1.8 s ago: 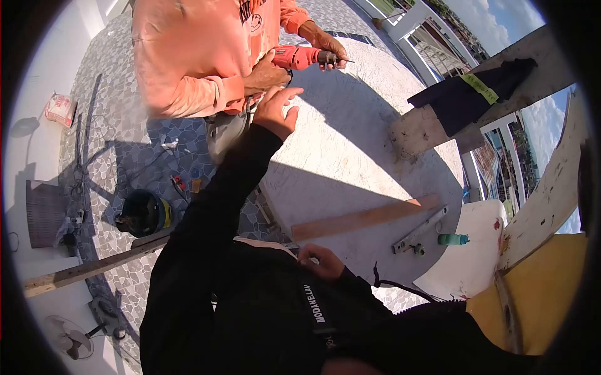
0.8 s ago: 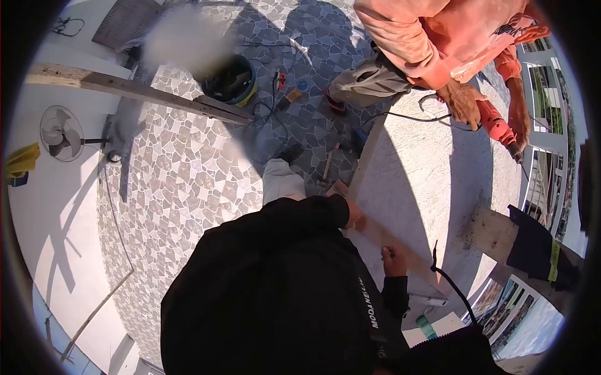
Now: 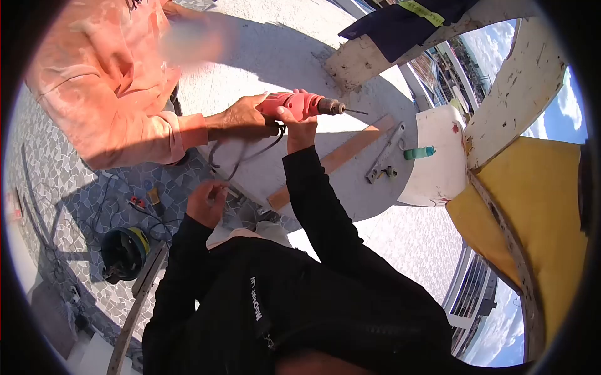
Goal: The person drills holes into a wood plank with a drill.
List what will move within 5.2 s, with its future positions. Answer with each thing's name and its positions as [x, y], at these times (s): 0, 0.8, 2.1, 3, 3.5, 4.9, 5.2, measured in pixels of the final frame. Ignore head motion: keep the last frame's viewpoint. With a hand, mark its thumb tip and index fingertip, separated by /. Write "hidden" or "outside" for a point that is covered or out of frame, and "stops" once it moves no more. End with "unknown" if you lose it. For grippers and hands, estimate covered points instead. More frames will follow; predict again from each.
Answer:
red corded electric drill: [291, 105] [331, 135] [182, 304] [234, 301] [245, 300] [259, 299] [262, 316]
small metal chuck key: hidden hidden [283, 189] [290, 185] [263, 274] [255, 267] [260, 276]
left hand: [222, 192]/[224, 185] [380, 137]/[373, 122] [163, 323]/[169, 290] [183, 305]/[220, 265] [199, 301]/[230, 272] [221, 287]/[254, 266] [232, 301]/[265, 281]
right hand: [281, 107]/[297, 94] [374, 182]/[394, 145] [287, 189]/[273, 179] [300, 182]/[290, 176] [272, 271]/[254, 274] [273, 262]/[272, 272] [274, 277]/[269, 286]

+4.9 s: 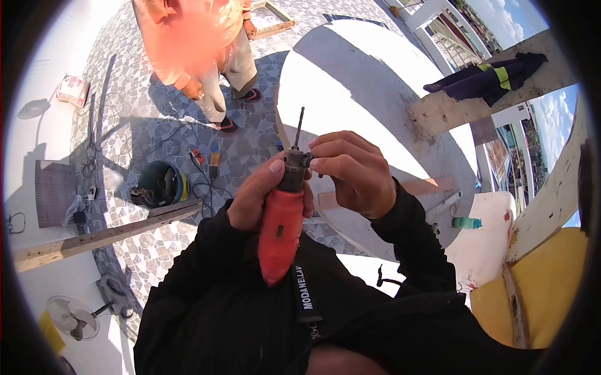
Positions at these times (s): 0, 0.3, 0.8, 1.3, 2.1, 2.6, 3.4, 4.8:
red corded electric drill: [282, 227] [268, 240] [252, 242] [263, 230] [260, 226] [256, 236] [244, 251] [244, 251]
small metal chuck key: [309, 160] [309, 168] [306, 172] [289, 168] [296, 166] [300, 177] hidden hidden
left hand: [272, 157]/[304, 172] [275, 166]/[306, 186] [275, 177]/[297, 193] [274, 170]/[296, 187] [249, 167]/[289, 176] [264, 175]/[294, 193] [273, 191]/[283, 218] [272, 186]/[297, 197]
right hand: [323, 171]/[322, 165] [318, 184]/[315, 172] [314, 192]/[301, 186] [300, 169]/[295, 179] [309, 176]/[307, 170] [315, 195]/[302, 190] [309, 203]/[297, 196] [304, 181]/[312, 173]

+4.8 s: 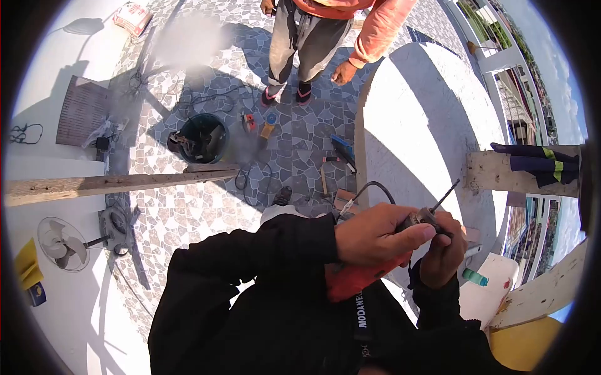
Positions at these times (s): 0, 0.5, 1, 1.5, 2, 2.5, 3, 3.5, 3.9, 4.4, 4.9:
red corded electric drill: [362, 274] [382, 282] [396, 267] [395, 261] [396, 244] [372, 222] [389, 233] [451, 230] [475, 270] [489, 275] [470, 271]
small metal chuck key: hidden [439, 234] [433, 231] [434, 221] [432, 208] [416, 187] hidden hidden hidden hidden hidden
left hand: [426, 228]/[425, 237] [428, 237]/[424, 243] [428, 216]/[424, 239] [436, 215]/[415, 229] [428, 194]/[413, 217] [396, 151]/[394, 186] [451, 95]/[455, 148] [468, 153]/[472, 178] [436, 252]/[426, 255] [380, 158]/[380, 151] [329, 187]/[338, 180]
right hand: [445, 230]/[440, 219] [454, 240]/[434, 241] [446, 233]/[435, 242] [452, 220]/[427, 236] [450, 209]/[424, 226] [415, 192]/[401, 203] [354, 164]/[352, 161] [420, 283]/[456, 246] [453, 287]/[462, 268] [463, 290]/[479, 268] [448, 290]/[459, 265]

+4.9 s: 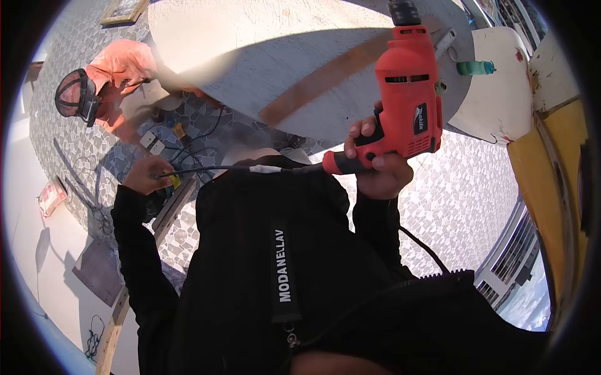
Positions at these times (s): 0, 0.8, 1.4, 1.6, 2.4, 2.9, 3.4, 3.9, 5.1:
red corded electric drill: [408, 98] [278, 99] [248, 104] [239, 118] [228, 127] [227, 129] [225, 128] [224, 127] [213, 125]
thin reddish-brown wood plank: [333, 71] [293, 77] [249, 55] [251, 61] [268, 67] [271, 67] [269, 67] [266, 69] [262, 69]
left hand: [166, 181]/[166, 166] [268, 119]/[262, 98] [204, 112]/[195, 94] [208, 117]/[197, 100] [223, 112]/[221, 106] stops
right hand: [382, 164]/[380, 102] [260, 173]/[276, 128] [262, 155]/[263, 134] [256, 164]/[257, 140] [246, 161]/[250, 130] [248, 162]/[248, 130] [245, 158]/[247, 126] [246, 155]/[246, 123] [235, 143]/[230, 114]

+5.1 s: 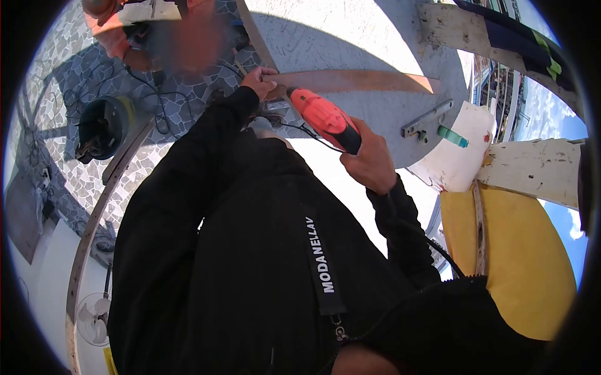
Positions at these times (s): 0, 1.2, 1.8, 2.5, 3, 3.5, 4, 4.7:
red corded electric drill: [322, 116] [316, 99] [309, 100] [316, 97] [306, 95] [306, 102] [304, 106] [317, 101]
left hand: [276, 82]/[275, 74] [269, 84]/[267, 82] [270, 84]/[267, 83] [271, 86]/[265, 85] [268, 87]/[264, 84] [264, 91]/[260, 88] stops
right hand: [349, 151]/[348, 120] [357, 120]/[343, 97] [353, 124]/[337, 94] [355, 120]/[340, 90] [342, 117]/[330, 92] [341, 126]/[330, 97] [337, 135]/[327, 106] [346, 133]/[340, 112]

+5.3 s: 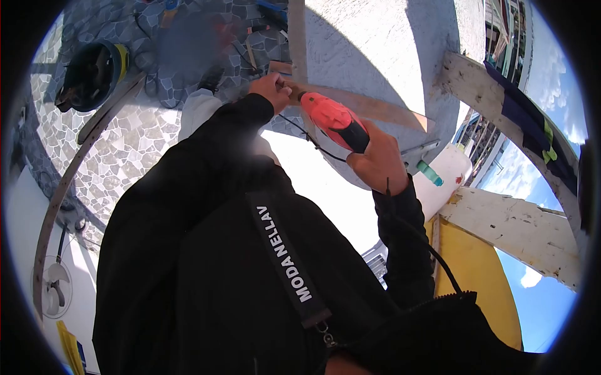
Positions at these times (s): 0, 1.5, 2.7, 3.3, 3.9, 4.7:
red corded electric drill: [332, 117] [338, 132] [378, 190] [385, 193] [355, 198] [370, 156]
thin reddish-brown wood plank: [364, 107] [365, 106] [351, 99] [366, 85] stops
left hand: [288, 90]/[280, 87] [288, 90]/[282, 87] [294, 90]/[284, 79] [362, 151]/[349, 150] [366, 197]/[358, 182] [375, 165]/[370, 154]
right hand: [357, 153]/[356, 128] [346, 173]/[346, 157] [363, 222]/[363, 202] [362, 225]/[383, 209] [393, 174]/[390, 173] [388, 174]/[387, 172]

